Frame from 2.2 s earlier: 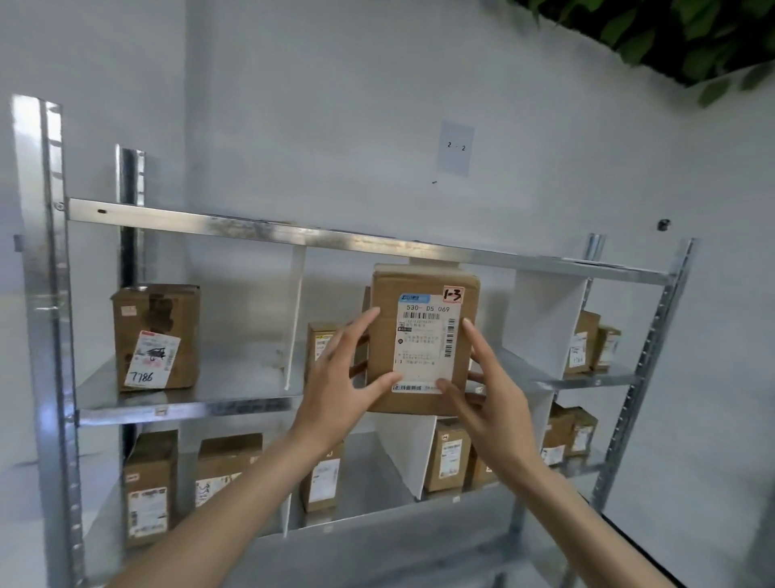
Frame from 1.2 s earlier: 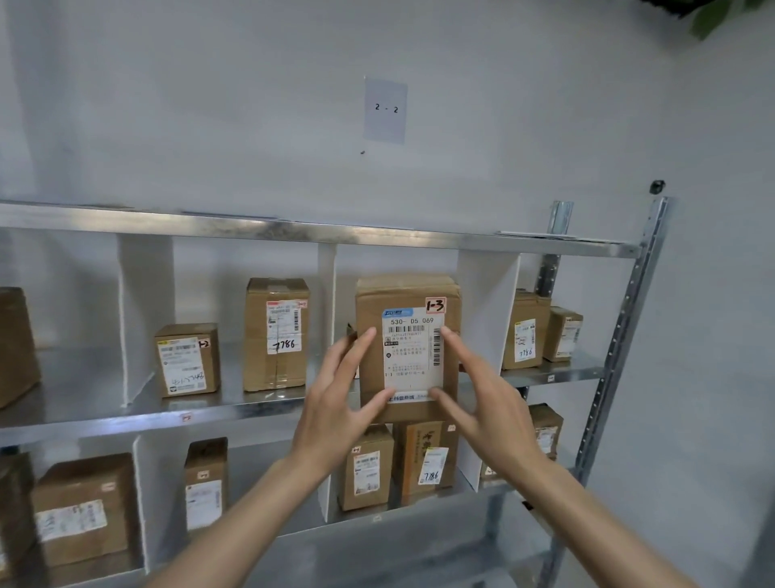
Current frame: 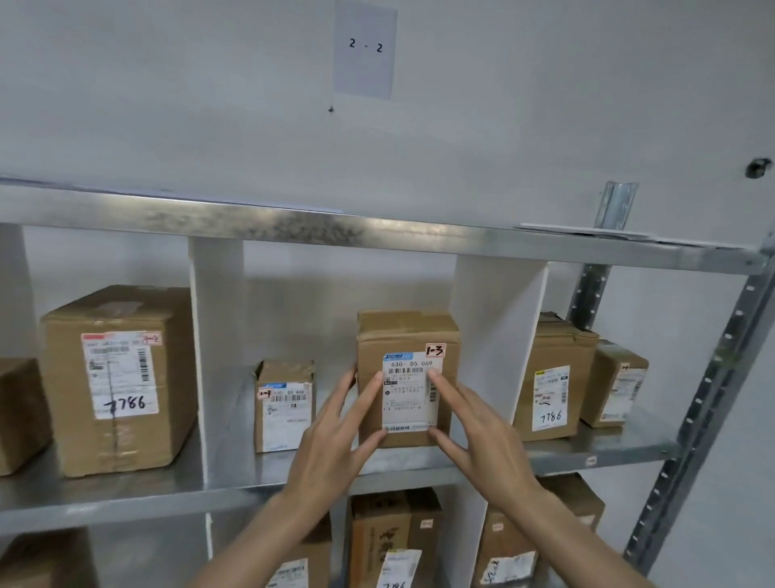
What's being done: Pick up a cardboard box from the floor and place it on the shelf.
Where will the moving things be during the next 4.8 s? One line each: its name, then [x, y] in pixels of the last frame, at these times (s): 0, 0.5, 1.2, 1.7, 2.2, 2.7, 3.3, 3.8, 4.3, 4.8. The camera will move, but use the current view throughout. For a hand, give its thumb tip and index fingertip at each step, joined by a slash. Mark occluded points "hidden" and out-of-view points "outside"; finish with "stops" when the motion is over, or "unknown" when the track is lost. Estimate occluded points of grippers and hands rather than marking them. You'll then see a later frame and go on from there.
small cardboard box with blue-and-white label marked 1-3: [407, 378] [421, 403] [414, 402] [414, 388] [413, 385] [413, 389] [413, 389] hidden hidden hidden
left hand: [389, 437]/[374, 369] [407, 455]/[394, 399] [401, 462]/[394, 403] [398, 442]/[394, 387] [398, 436]/[395, 384] [396, 442]/[389, 384] outside unknown
right hand: [426, 433]/[435, 367] [435, 454]/[441, 399] [431, 461]/[432, 400] [429, 434]/[436, 387] [429, 430]/[438, 384] [439, 438]/[445, 382] outside unknown

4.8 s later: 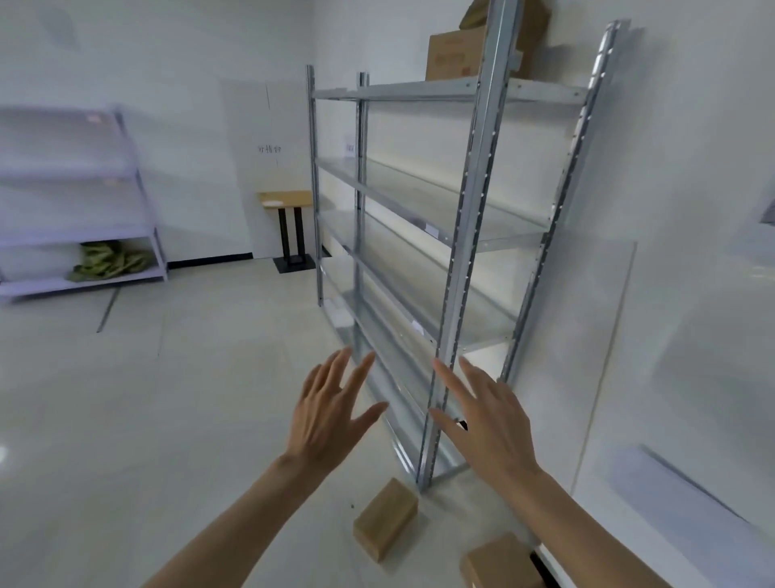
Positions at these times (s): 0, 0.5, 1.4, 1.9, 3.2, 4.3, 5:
long taped cardboard box marked 7786 and 1-1: [385, 519] [385, 519] [385, 519] [387, 507] [392, 414] [514, 468] hidden
left hand: [387, 402]/[367, 352] [390, 369]/[383, 345] [384, 510]/[381, 495] [379, 518]/[382, 480] [373, 427]/[364, 386] [433, 563]/[409, 476] unknown
right hand: [432, 410]/[442, 358] [418, 373]/[426, 351] [389, 521]/[401, 506] [384, 511]/[402, 487] [393, 440]/[423, 403] outside/[594, 570] unknown

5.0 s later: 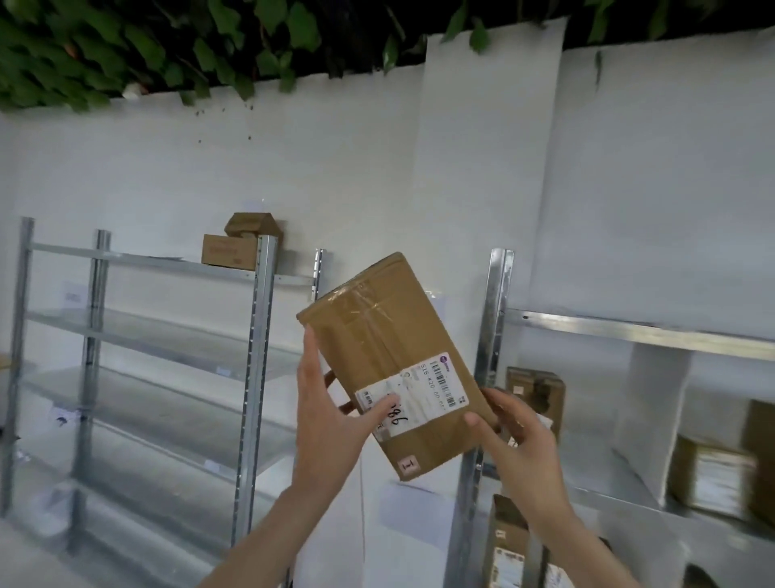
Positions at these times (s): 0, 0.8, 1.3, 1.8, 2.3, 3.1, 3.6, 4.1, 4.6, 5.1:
long taped cardboard box marked 7786 and 1-1: [397, 366] [613, 359] outside outside outside [683, 402] [663, 424] [648, 425] [637, 424] [634, 416]
left hand: [399, 399]/[315, 328] [546, 362]/[480, 323] [656, 369]/[616, 343] [747, 410]/[673, 330] [719, 407]/[681, 349] [659, 434]/[614, 371] [641, 464]/[635, 414] [626, 465]/[616, 420] [618, 483]/[596, 435] [611, 474]/[600, 423]
right hand: [467, 418]/[481, 387] [702, 398]/[726, 365] outside outside outside [699, 446]/[714, 382] [669, 484]/[680, 424] [643, 473]/[657, 428] [639, 493]/[643, 442] [642, 484]/[639, 433]

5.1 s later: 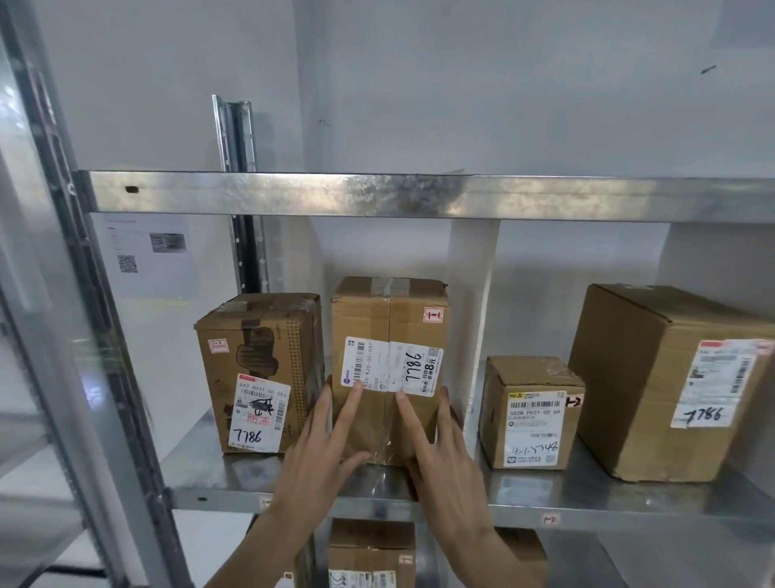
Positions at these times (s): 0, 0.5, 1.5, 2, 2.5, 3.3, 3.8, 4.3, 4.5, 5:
long taped cardboard box marked 7786 and 1-1: [389, 370] [390, 371] [376, 390] stops
wide cardboard box with orange-and-white label marked 2-2: hidden hidden outside outside outside outside outside outside [8, 580] outside
left hand: [377, 456]/[352, 380] [376, 464]/[351, 384] outside outside outside outside outside outside/[38, 571] outside outside
right hand: [423, 460]/[407, 390] [421, 464]/[410, 396] outside outside outside/[76, 573] outside outside outside/[103, 543] outside/[48, 563] outside

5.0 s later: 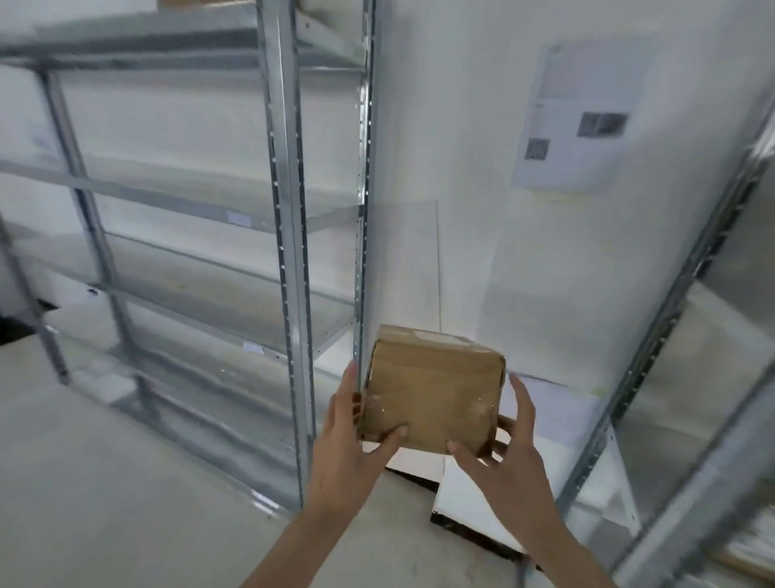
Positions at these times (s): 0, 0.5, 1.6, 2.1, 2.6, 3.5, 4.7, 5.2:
left hand: [407, 433]/[353, 363] [708, 266]/[477, 34] unknown

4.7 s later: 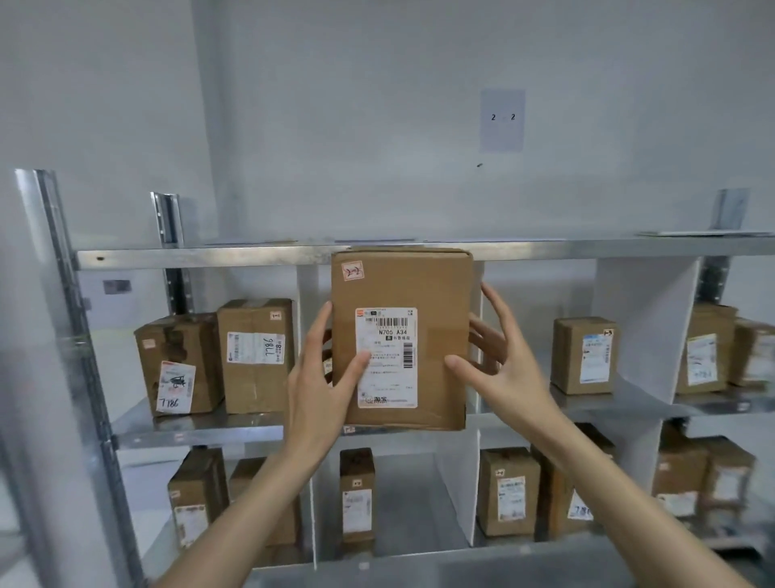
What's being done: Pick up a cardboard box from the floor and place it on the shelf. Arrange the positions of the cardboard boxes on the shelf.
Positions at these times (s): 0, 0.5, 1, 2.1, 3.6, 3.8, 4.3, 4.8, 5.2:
wide cardboard box with orange-and-white label marked 2-2: [401, 338] [418, 420] [419, 506] [421, 503] [416, 485] stops
left hand: [369, 355]/[328, 303] [395, 465]/[370, 402] [399, 558]/[388, 501] [407, 560]/[405, 522] [407, 553]/[404, 510] [405, 540]/[400, 499] [297, 409]/[275, 360] [71, 367]/[25, 308] [106, 377]/[66, 328]
right hand: [445, 359]/[486, 285] [444, 474]/[455, 399] [442, 569]/[448, 497] [443, 556]/[444, 510] [445, 557]/[443, 506] [443, 544]/[444, 495] [311, 414]/[321, 360] [80, 380]/[105, 310] [107, 372]/[124, 320]

